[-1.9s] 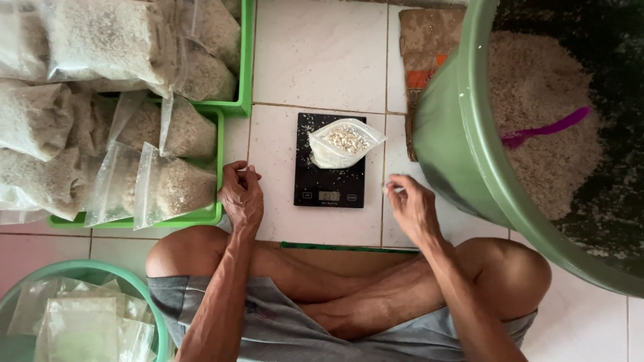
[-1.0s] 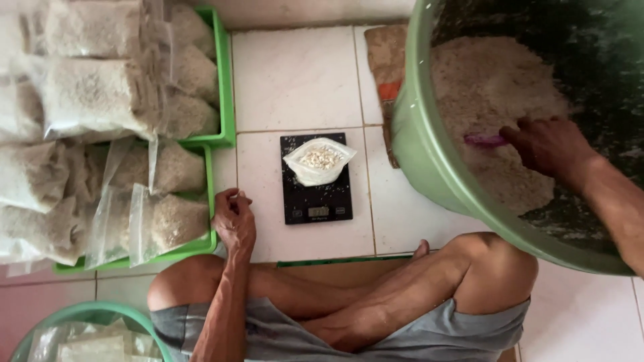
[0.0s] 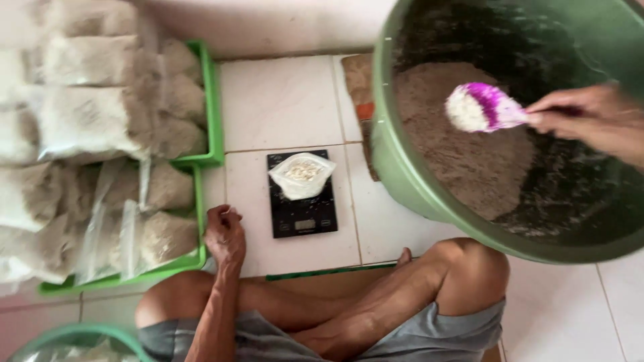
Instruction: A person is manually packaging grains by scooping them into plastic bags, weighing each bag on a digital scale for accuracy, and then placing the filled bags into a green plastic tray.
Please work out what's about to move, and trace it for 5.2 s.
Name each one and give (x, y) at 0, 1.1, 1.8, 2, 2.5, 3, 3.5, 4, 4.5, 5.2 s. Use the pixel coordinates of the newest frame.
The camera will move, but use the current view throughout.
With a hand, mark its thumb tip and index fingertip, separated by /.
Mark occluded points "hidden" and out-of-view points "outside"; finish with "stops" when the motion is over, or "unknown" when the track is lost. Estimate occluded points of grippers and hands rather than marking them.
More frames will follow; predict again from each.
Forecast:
purple plastic scoop: (501, 112) (324, 140) (325, 138) (399, 93) (455, 165) (445, 168) (447, 167) (470, 166) stops
left hand: (231, 213)/(228, 208) (230, 209)/(229, 208) (233, 211)/(228, 207) (234, 213)/(229, 208) (235, 212)/(230, 208) (234, 213)/(230, 209) (234, 213)/(230, 210) (232, 214)/(229, 210) (232, 213)/(232, 213) (279, 248)/(249, 187)
right hand: (539, 124)/(526, 115) (350, 137)/(346, 137) (360, 137)/(356, 134) (432, 107)/(433, 95) (475, 158)/(478, 169) (454, 169)/(459, 171) (453, 168)/(460, 171) (470, 120)/(463, 102) (318, 188)/(311, 181) (322, 175)/(320, 174)

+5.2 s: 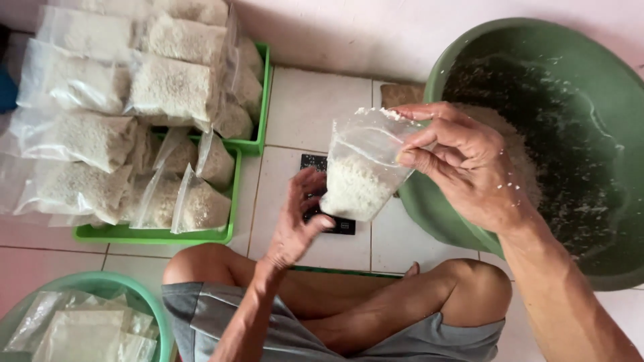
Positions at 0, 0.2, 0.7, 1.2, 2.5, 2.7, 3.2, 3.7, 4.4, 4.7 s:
clear zip bag of grains: (364, 169) (361, 178) (365, 185) (343, 183) (335, 176) stops
left hand: (336, 221)/(311, 169) (397, 226)/(330, 170) (397, 227)/(338, 177) (353, 213)/(336, 179) (266, 221)/(258, 217) (300, 248)/(293, 233) (343, 268)/(342, 258) (342, 265)/(340, 256) (317, 224)/(316, 219) (325, 173)/(322, 159)
right hand: (402, 159)/(403, 157) (388, 171)/(396, 177) (388, 200)/(398, 203) (364, 188)/(365, 190) (382, 222)/(387, 218) (382, 223)/(388, 221) (377, 224)/(380, 223) (376, 224)/(378, 223) (372, 209)/(373, 199) (357, 180)/(359, 159)

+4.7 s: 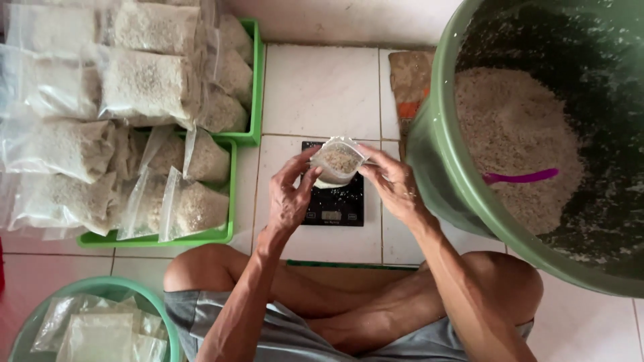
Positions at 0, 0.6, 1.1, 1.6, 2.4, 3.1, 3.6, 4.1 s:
clear zip bag of grains: (337, 163) (361, 176) (382, 210) (421, 219) (544, 122) (615, 119) (570, 139) (531, 115)
left hand: (321, 165)/(317, 149) (333, 148)/(338, 166) (383, 194)/(384, 222) (457, 274)/(431, 192) (625, 203)/(552, 152) outside/(617, 147) outside/(608, 176) (612, 178)/(546, 140)
right hand: (359, 169)/(360, 144) (422, 152)/(416, 156) (478, 203)/(472, 245) (542, 208)/(527, 244) outside outside outside outside/(611, 143)

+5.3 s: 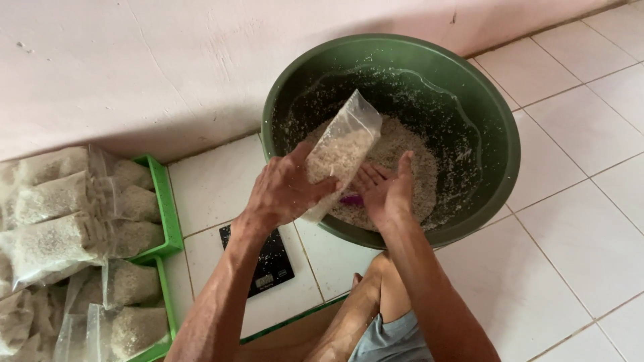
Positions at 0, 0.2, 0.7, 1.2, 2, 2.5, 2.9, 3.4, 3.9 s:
clear zip bag of grains: (341, 154) (348, 157) (349, 155) (353, 157) (274, 165) (240, 203) (212, 244) (229, 245) (236, 245)
left hand: (343, 181)/(320, 161) (347, 183)/(319, 168) (349, 181)/(320, 168) (356, 180)/(325, 166) (295, 204)/(258, 200) (255, 243)/(213, 237) (167, 262)/(165, 248) (194, 248)/(197, 245) (215, 258)/(195, 238)
right hand: (412, 149)/(374, 162) (414, 137)/(370, 152) (408, 143)/(382, 167) (401, 148)/(374, 164) (333, 145)/(315, 104) (241, 178)/(221, 149) (208, 219)/(205, 228) (244, 231)/(238, 233) (253, 238)/(247, 218)

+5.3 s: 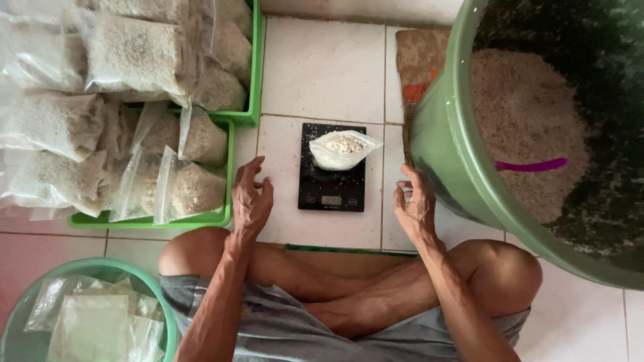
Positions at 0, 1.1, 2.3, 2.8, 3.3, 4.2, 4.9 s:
clear zip bag of grains: (342, 150) (344, 166) (427, 294) (412, 293) (391, 295) (392, 299) (360, 277)
left hand: (267, 181)/(267, 160) (327, 156)/(328, 161) (438, 301)/(430, 299) (413, 298)/(419, 289) (387, 296)/(370, 289) (355, 312)/(336, 315) (288, 300)/(261, 282)
right hand: (398, 190)/(404, 166) (386, 156)/(379, 154) (445, 272)/(449, 268) (435, 271)/(441, 264) (403, 273)/(411, 275) (426, 280)/(434, 279) (421, 245)/(421, 241)

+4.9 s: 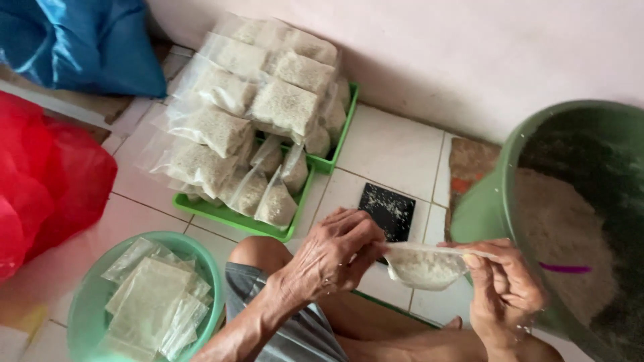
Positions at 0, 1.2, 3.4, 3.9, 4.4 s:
clear zip bag of grains: (425, 265) (201, 76) (237, 71) stops
empty clear zip bag: (147, 306) (147, 306) (147, 306) (150, 299) (143, 261)
left hand: (389, 253)/(377, 237) (225, 86)/(210, 104) (173, 328)/(177, 284) (178, 300)/(137, 264) (144, 233)/(121, 222)
right hand: (469, 258)/(470, 254) (501, 215)/(502, 209) unknown

